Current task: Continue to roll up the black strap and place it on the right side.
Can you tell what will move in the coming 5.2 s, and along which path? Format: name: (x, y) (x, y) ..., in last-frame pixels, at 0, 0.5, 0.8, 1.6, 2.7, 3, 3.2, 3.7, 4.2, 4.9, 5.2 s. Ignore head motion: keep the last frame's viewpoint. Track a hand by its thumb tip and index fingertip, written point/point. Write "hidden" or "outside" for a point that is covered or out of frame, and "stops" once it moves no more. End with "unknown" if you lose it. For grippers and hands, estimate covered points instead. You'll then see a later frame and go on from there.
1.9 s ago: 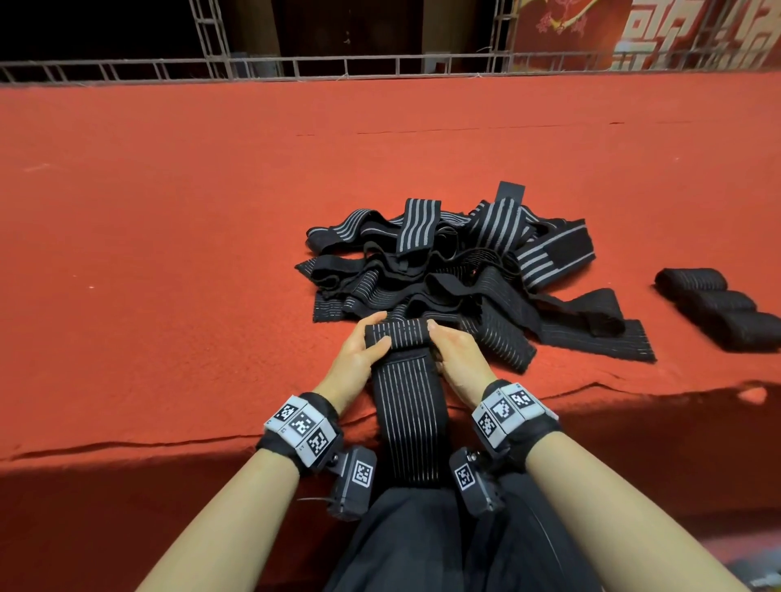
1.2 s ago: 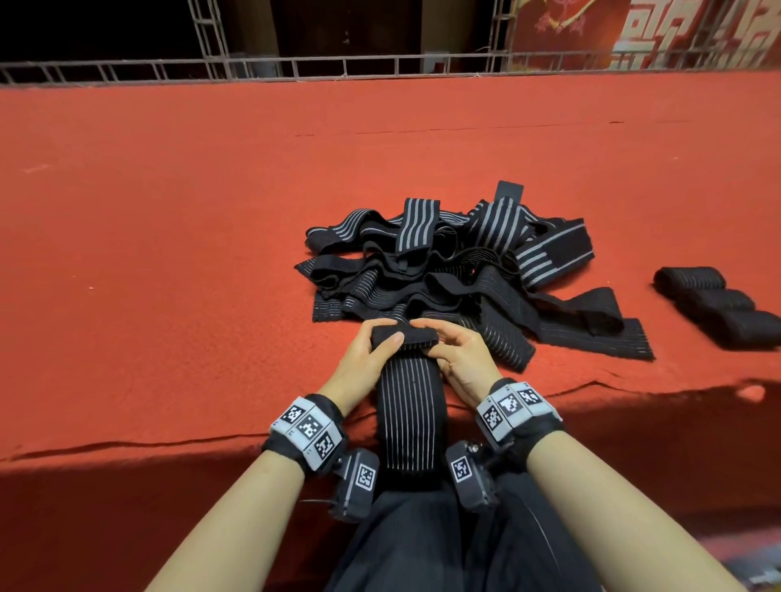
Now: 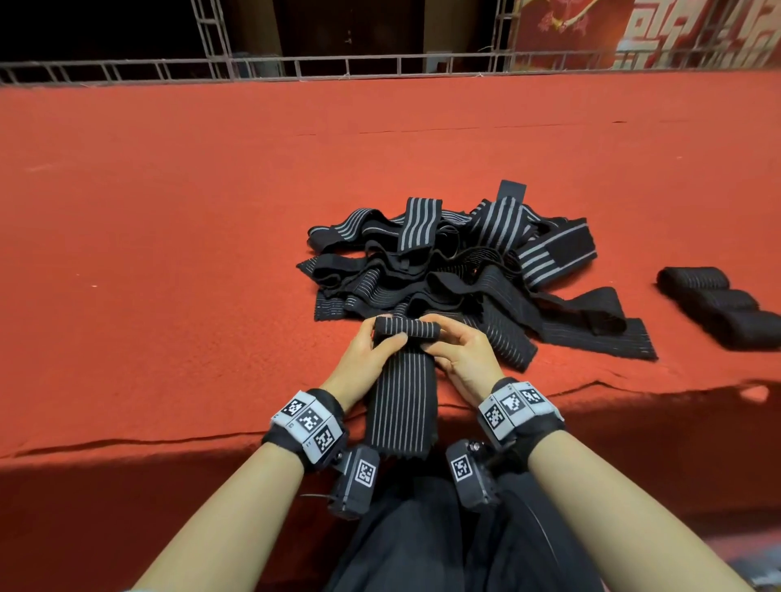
black strap with thin white stripes: (404, 372) (402, 368) (403, 362) (407, 352) (401, 336) (432, 315) (500, 282) (723, 265) (753, 260) (679, 250) (670, 261)
left hand: (401, 333)/(398, 322) (391, 335)/(384, 313) (401, 330)/(376, 295) (396, 326)/(401, 321) (388, 325)/(393, 323) (415, 306)/(422, 299) (485, 270)/(482, 261) (703, 263)/(686, 255) (732, 256)/(721, 260) (670, 248)/(657, 260) (676, 261)/(641, 272)
right hand: (424, 353)/(416, 326) (428, 318)/(405, 327) (428, 320)/(417, 305) (430, 356)/(417, 326) (425, 341)/(416, 314) (446, 305)/(446, 289) (521, 273)/(519, 258) (741, 257)/(742, 237) (765, 256)/(765, 246) (692, 245)/(698, 243) (684, 261)/(692, 265)

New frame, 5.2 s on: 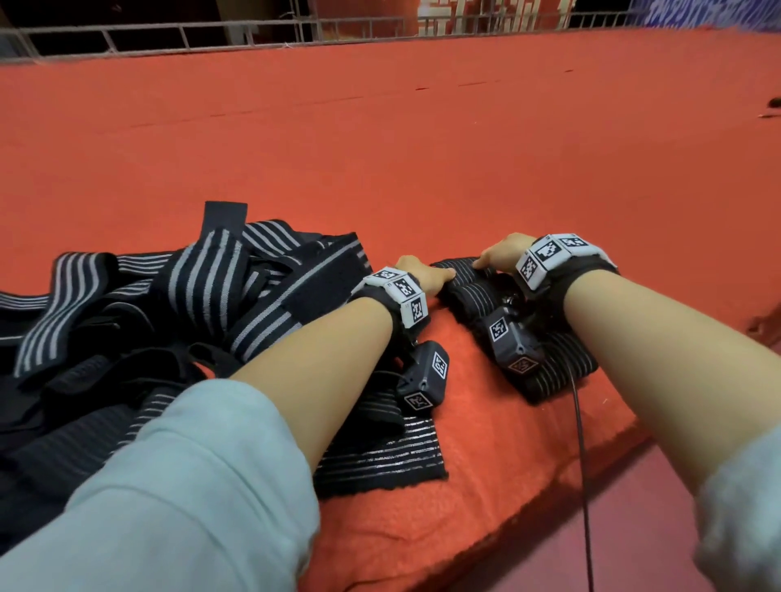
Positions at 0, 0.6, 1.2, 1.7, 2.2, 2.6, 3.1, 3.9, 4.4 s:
black strap with thin white stripes: (378, 454) (378, 454) (329, 453) (290, 452) (249, 390) (153, 420) outside outside outside
left hand: (463, 271)/(435, 287) (329, 224)/(336, 226) outside (186, 513)/(232, 446) (96, 433)/(140, 422) outside/(10, 332) outside outside outside
right hand: (473, 267)/(484, 267) (456, 223)/(453, 226) (180, 429)/(210, 406) (313, 433)/(310, 418) (338, 383)/(347, 387) (319, 405)/(316, 388) (287, 391)/(307, 397) outside outside

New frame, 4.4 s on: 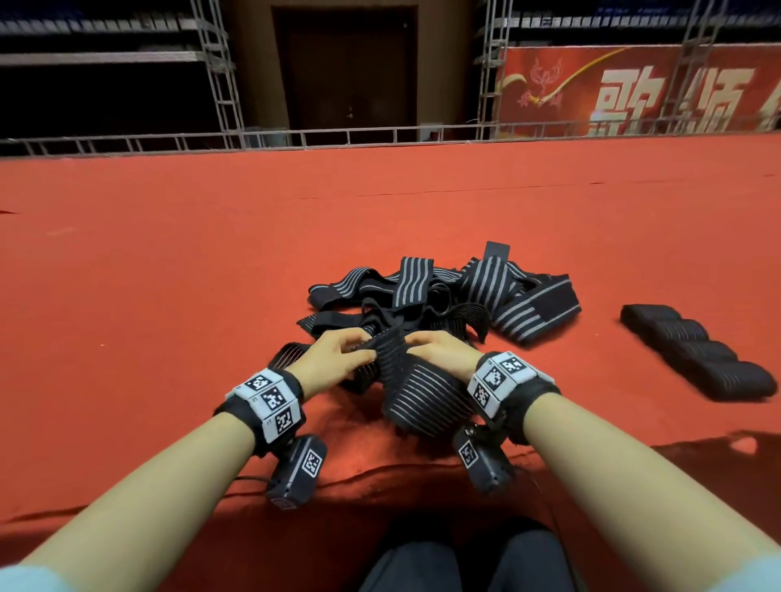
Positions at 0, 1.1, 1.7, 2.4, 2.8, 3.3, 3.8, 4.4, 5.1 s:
black strap with thin white stripes: (388, 360) (385, 341) (356, 326) (377, 315) (351, 327) (398, 323) (407, 326) (405, 330) (397, 241)
left hand: (372, 353)/(373, 356) (379, 338)/(385, 331) (355, 290)/(359, 287) (362, 269)/(365, 267) (323, 274)/(325, 274) (376, 287)/(385, 285) (377, 302)/(399, 290) (386, 289)/(398, 289) (359, 75)/(387, 94)
right hand: (400, 356)/(393, 351) (438, 351)/(438, 349) (470, 302)/(457, 273) (418, 313)/(393, 290) (459, 257)/(448, 271) (402, 282)/(393, 285) (409, 283)/(404, 287) (406, 280)/(423, 288) (419, 81)/(427, 91)

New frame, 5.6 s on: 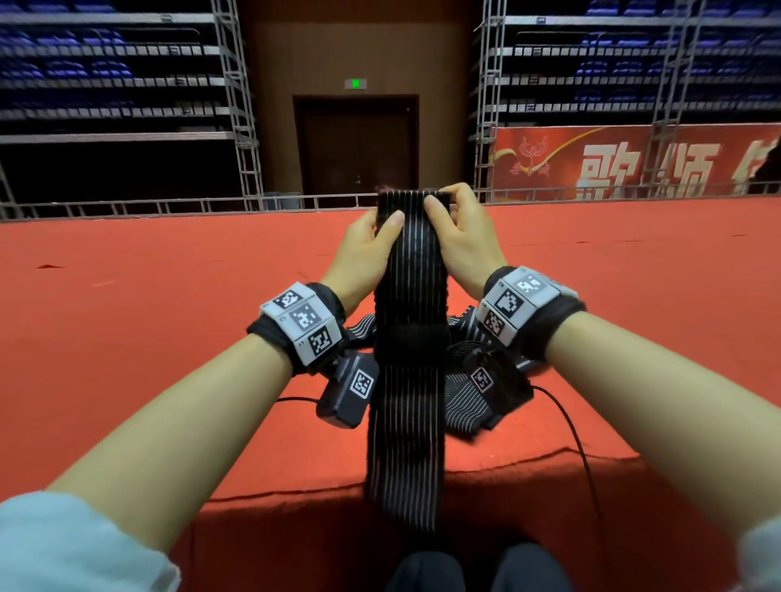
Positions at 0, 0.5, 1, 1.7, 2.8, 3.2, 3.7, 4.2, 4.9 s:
black strap with thin white stripes: (410, 342) (396, 410) (396, 451) (396, 453) (400, 452) (412, 449) (427, 398) (438, 365) (411, 401)
left hand: (399, 214)/(409, 216) (379, 343)/(388, 342) (374, 404)/(389, 393) (383, 395)/(389, 400) (389, 413)/(398, 412) (383, 443)/(403, 432) (399, 432)/(421, 418) (437, 433)/(434, 428) (387, 338)/(416, 353)
right hand: (427, 199)/(427, 205) (406, 346)/(395, 341) (410, 409)/(392, 391) (403, 395)/(394, 397) (408, 399)/(399, 397) (424, 393)/(416, 393) (433, 330)/(422, 329) (457, 277)/(444, 269) (421, 327)/(412, 324)

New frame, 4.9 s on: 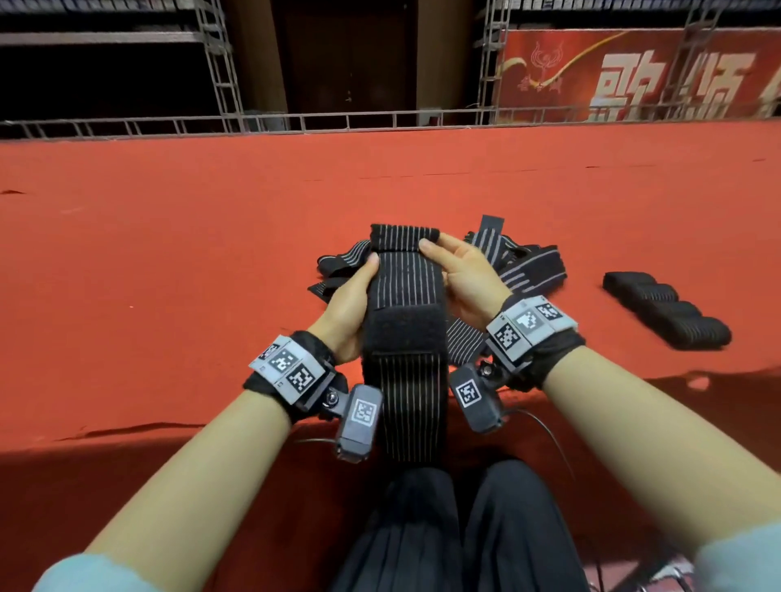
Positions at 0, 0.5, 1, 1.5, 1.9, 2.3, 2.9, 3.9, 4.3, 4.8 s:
black strap with thin white stripes: (405, 327) (386, 381) (388, 387) (389, 384) (385, 382) (387, 382) (388, 379) (390, 376) (390, 372) (391, 368)
left hand: (380, 259)/(412, 276) (373, 326)/(376, 322) (366, 331)/(378, 331) (378, 331)/(385, 328) (363, 346)/(380, 329) (365, 345)/(381, 327) (377, 338)/(376, 326) (380, 335)/(375, 318) (381, 337)/(376, 323) (383, 326)/(386, 321)
right hand: (418, 246)/(407, 244) (400, 331)/(388, 322) (398, 331)/(391, 329) (400, 333)/(392, 328) (408, 342)/(392, 331) (394, 329)/(386, 336) (396, 341)/(389, 329) (393, 327)/(392, 318) (400, 340)/(393, 323) (402, 348)/(392, 327)

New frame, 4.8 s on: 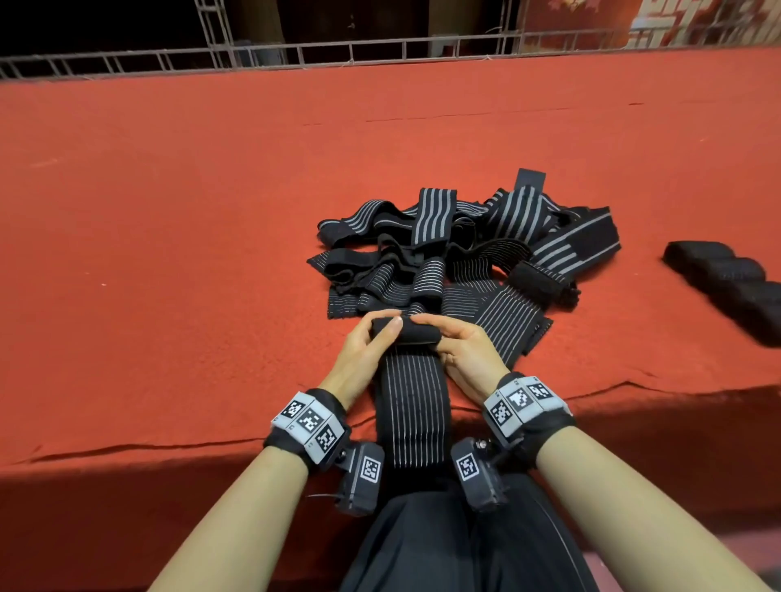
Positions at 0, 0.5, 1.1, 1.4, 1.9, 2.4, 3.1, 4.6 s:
black strap with thin white stripes: (410, 372) (409, 367) (410, 358) (412, 356) (409, 349) (407, 342) (412, 331) (735, 239)
left hand: (400, 323)/(404, 313) (401, 339)/(394, 316) (397, 324)/(392, 307) (408, 336)/(393, 309) (403, 334)/(399, 321) (401, 321)/(401, 312) (398, 318)/(403, 319) (738, 233)/(706, 229)
right hand: (423, 347)/(410, 320) (417, 333)/(410, 317) (433, 341)/(421, 304) (415, 325)/(405, 312) (418, 341)/(417, 317) (433, 341)/(416, 312) (425, 353)/(425, 318) (758, 235)/(748, 226)

